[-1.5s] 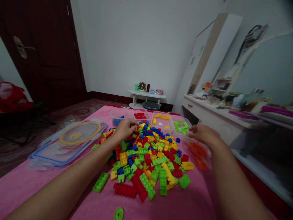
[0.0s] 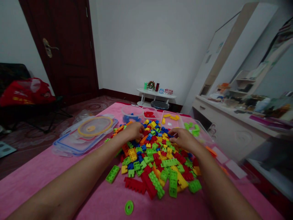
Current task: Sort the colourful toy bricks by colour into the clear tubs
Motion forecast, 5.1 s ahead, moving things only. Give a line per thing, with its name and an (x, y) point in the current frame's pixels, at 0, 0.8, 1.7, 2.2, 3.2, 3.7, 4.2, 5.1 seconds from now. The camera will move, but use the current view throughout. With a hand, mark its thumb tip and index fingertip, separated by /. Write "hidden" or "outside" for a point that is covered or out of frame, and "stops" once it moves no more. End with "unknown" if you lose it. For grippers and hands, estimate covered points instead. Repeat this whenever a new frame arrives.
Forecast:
long orange brick: hidden hidden (161, 131) (204, 149) stops
left hand: (142, 136)/(143, 132) (141, 145)/(145, 139) (154, 131)/(154, 130) (153, 132)/(152, 131) (145, 135)/(146, 133) (138, 134)/(141, 129) (138, 131)/(142, 126) (158, 126)/(156, 122)
right hand: (170, 139)/(167, 135) (161, 143)/(154, 134) (162, 136)/(160, 128) (206, 139)/(211, 140) (160, 144)/(159, 139) (163, 137)/(160, 132) (162, 139)/(162, 136) unknown

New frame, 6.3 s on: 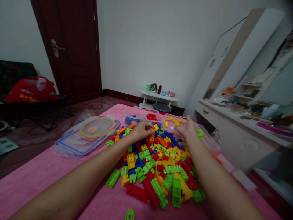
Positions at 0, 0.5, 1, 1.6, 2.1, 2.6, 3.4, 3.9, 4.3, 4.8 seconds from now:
narrow orange brick: hidden (150, 133) (152, 138) (157, 143) (156, 143) (157, 143) hidden hidden (153, 115) (153, 115)
left hand: (153, 131)/(154, 129) (150, 130)/(151, 127) (148, 143)/(147, 138) (146, 139)/(148, 138) (142, 143)/(147, 143) (151, 131)/(153, 129) unknown
right hand: (186, 114)/(179, 117) (156, 135)/(155, 131) (156, 138)/(155, 134) (152, 150)/(150, 143) (153, 148)/(151, 143) (155, 147)/(152, 145) (175, 115)/(168, 115) (197, 111)/(189, 114) (192, 116)/(190, 116) (179, 140)/(175, 138)

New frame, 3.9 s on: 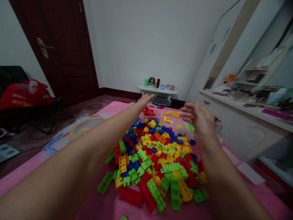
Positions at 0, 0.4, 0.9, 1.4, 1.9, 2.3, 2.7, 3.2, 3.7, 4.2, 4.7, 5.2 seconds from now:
small yellow brick: hidden hidden hidden (148, 131) (153, 127) (157, 132) (175, 115) hidden hidden hidden hidden hidden
long green brick: (175, 194) (175, 194) (175, 194) (175, 194) (175, 194) (175, 194) (175, 194) (175, 194) (175, 194) (175, 194) (171, 208) outside
long yellow brick: (183, 186) (183, 186) (183, 186) (183, 186) (183, 186) (183, 186) (183, 186) (183, 186) (183, 186) (183, 186) (179, 186) (176, 186)
right hand: (195, 101)/(186, 105) (189, 108)/(187, 107) (177, 135)/(172, 133) (174, 142)/(175, 143) (159, 128)/(157, 126) (155, 130)/(156, 132) (168, 116)/(172, 112) (105, 195)/(105, 175) (167, 134)/(165, 132) (212, 214)/(204, 164) unknown

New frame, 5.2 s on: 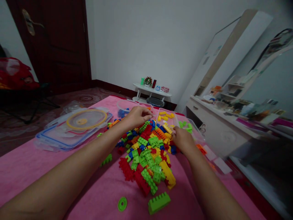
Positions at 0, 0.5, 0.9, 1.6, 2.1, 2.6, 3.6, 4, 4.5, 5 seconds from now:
handful of yellow bricks: hidden hidden hidden hidden hidden (166, 129) (162, 120) (156, 123) (159, 122) (166, 117)
left hand: (151, 117)/(152, 117) (152, 119)/(153, 119) (152, 119)/(153, 119) (156, 138)/(159, 135) (151, 138)/(154, 132) (148, 125)/(150, 126) (154, 117)/(155, 114) (153, 121)/(157, 117) (144, 118)/(154, 113) (142, 127)/(145, 123)
right hand: (172, 133)/(172, 131) (169, 133)/(173, 134) (162, 132)/(161, 131) (168, 157)/(165, 148) (158, 131)/(162, 130) (167, 130)/(167, 127) (165, 116)/(163, 117) (160, 116)/(156, 117) (164, 118)/(161, 118) (173, 108)/(174, 110)

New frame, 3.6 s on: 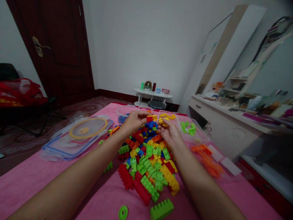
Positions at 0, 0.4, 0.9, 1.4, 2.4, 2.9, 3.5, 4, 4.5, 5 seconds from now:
handful of yellow bricks: (163, 123) (157, 126) (160, 125) (167, 118) stops
handful of red bricks: hidden hidden hidden hidden (136, 131) (139, 122) (142, 122) (133, 120) stops
left hand: (151, 120)/(153, 117) (151, 124)/(155, 120) (142, 122)/(152, 117) (141, 131)/(144, 128) (134, 139)/(136, 133) (137, 125)/(138, 125) (145, 117)/(146, 118) (132, 112)/(134, 112) (127, 113)/(129, 112) (130, 113)/(131, 113)
right hand: (162, 118)/(161, 120) (157, 119)/(154, 120) (162, 120)/(159, 121) (172, 110)/(172, 111) (148, 129)/(145, 127) (149, 124)/(148, 123) (152, 119)/(152, 121) (150, 106)/(150, 107) (144, 114)/(144, 113) (162, 107)/(163, 106)

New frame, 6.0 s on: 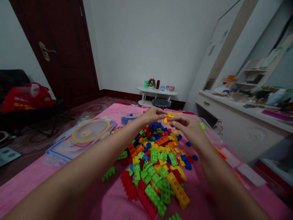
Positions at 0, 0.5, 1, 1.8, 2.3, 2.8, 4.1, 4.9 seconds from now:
long orange brick: (162, 141) (166, 135) (171, 140) (168, 140) (196, 120) (217, 156) hidden hidden
orange brick: (132, 150) (132, 150) (137, 149) (160, 127) (198, 120) (220, 158) hidden hidden
small green bricks: hidden hidden hidden hidden hidden hidden (158, 134) (193, 127)
right hand: (172, 123)/(170, 121) (167, 139)/(165, 135) (172, 145)/(172, 140) (163, 123)/(160, 124) (186, 121)/(185, 119) unknown

